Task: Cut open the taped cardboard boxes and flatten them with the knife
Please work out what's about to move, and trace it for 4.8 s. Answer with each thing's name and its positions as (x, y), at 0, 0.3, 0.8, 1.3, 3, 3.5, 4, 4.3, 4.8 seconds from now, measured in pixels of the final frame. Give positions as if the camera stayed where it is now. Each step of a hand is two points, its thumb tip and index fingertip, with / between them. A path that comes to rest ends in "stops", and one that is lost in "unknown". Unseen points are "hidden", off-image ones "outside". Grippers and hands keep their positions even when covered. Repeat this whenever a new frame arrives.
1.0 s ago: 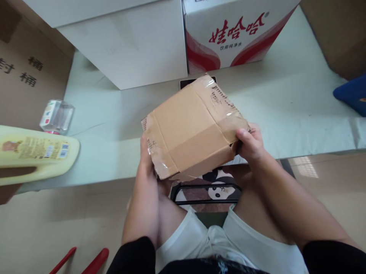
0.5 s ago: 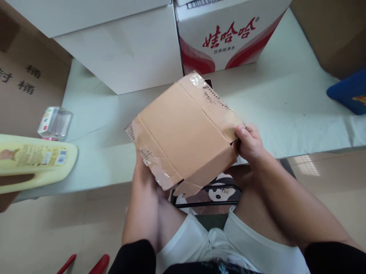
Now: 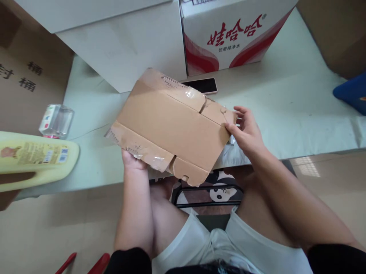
brown cardboard box with torn tape: (172, 128) (175, 122) (183, 135) (331, 86) hidden (294, 35) stops
small taped brown cardboard box: hidden hidden (47, 77) (47, 77) (47, 77) (48, 94) (121, 116) (172, 131) (178, 135)
left hand: (122, 130)/(137, 123) (124, 126)/(134, 118) (129, 127)/(136, 124) (120, 130)/(129, 131) (77, 146)/(77, 148) (70, 151)/(72, 151) (60, 143)/(91, 130) (98, 126)/(137, 123) (114, 127)/(152, 115)
right hand: (224, 125)/(229, 112) (225, 119)/(230, 113) (210, 140)/(213, 149) (299, 136)/(315, 141) (70, 104)/(45, 83) (75, 111)/(68, 105) unknown

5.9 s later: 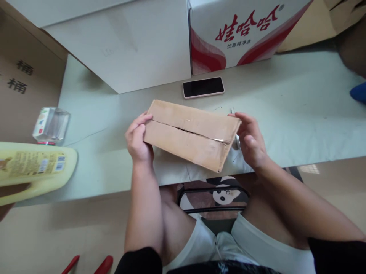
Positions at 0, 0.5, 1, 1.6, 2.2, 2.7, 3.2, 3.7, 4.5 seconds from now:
small taped brown cardboard box: (190, 135) (188, 104) (200, 109) (203, 119) (186, 139) (188, 139) stops
white utility knife: (235, 139) (235, 139) (235, 139) (235, 139) (235, 139) (236, 129) (234, 124) (251, 181) (241, 176)
left hand: (142, 126)/(149, 118) (130, 121)/(139, 118) (164, 123)/(182, 126) (185, 136)/(185, 152) (158, 128)/(152, 118) (156, 126)/(152, 121) (155, 125)/(153, 120) (156, 128)/(155, 118) (156, 128)/(156, 118)
right hand: (243, 138)/(233, 115) (219, 149)/(211, 125) (225, 142)/(233, 108) (236, 149)/(226, 125) (224, 148)/(210, 139) (233, 133)/(235, 119) (238, 139)/(232, 130) (252, 186)/(235, 178) (240, 177)/(221, 181)

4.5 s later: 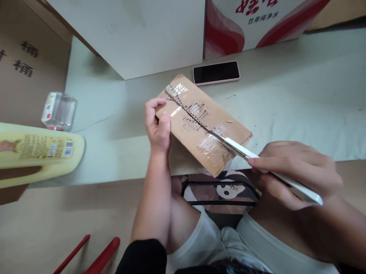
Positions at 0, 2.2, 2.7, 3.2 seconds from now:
small taped brown cardboard box: (201, 125) (201, 119) (205, 116) (209, 114)
white utility knife: (266, 167) (277, 111) (256, 114) (256, 114)
left hand: (166, 111)/(164, 103) (159, 107)/(158, 100) unknown
right hand: (260, 169)/(242, 171) (269, 122)/(262, 117) (234, 137)/(227, 130) (235, 143)/(236, 115)

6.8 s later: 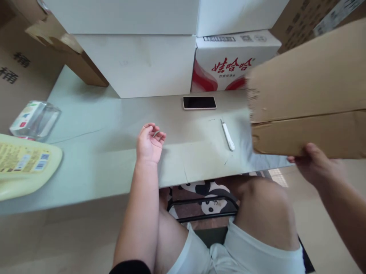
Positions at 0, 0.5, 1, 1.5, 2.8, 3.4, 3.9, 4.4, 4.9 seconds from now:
small taped brown cardboard box: (77, 59) (77, 59) (77, 59) (77, 59) (138, 148) (174, 146) (187, 136) (189, 137) (190, 138)
left hand: (152, 126)/(151, 126) (154, 124)/(153, 124) (151, 125)/(150, 124) (122, 130)/(124, 129) (45, 152)/(58, 146) (97, 125)/(124, 119) (111, 135)/(160, 124) (158, 123)/(156, 115) (160, 125)/(164, 121)

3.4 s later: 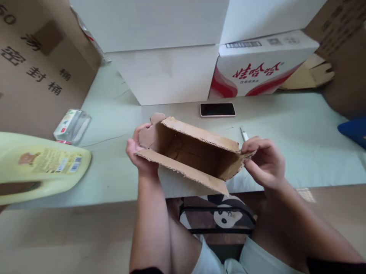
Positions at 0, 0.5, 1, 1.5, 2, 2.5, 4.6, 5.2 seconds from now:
small taped brown cardboard box: (192, 154) (206, 144) (207, 145) (208, 145) (206, 147) (190, 122) (207, 148) (206, 140)
left hand: (126, 137)/(148, 129) (139, 148)/(181, 134) (179, 133)/(177, 124) (181, 135)/(184, 131) (177, 137)/(182, 131) (160, 132)/(164, 130) (206, 150)/(190, 130) (219, 155)/(203, 135)
right hand: (242, 158)/(246, 154) (243, 150)/(253, 129) (251, 149)/(241, 145) (249, 149)/(239, 144) unknown

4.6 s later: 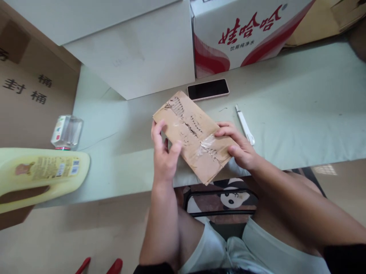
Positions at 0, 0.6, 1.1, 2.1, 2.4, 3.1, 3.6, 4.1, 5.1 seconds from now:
small taped brown cardboard box: (194, 137) (199, 130) (220, 135) (227, 140) (226, 140) (242, 137) (240, 132) (237, 131) (234, 129)
white utility knife: (245, 126) (245, 126) (245, 126) (245, 126) (249, 118) (316, 113) (316, 149) (344, 166) (313, 161)
left hand: (185, 141)/(166, 121) (200, 144)/(182, 124) (222, 149)/(199, 134) unknown
right hand: (227, 149)/(213, 138) (232, 150)/(218, 136) (257, 156)/(243, 143) (265, 154)/(252, 149) (251, 131)/(246, 117) (313, 137)/(313, 125) (318, 170)/(305, 151) (348, 175)/(314, 173) (316, 166)/(307, 175)

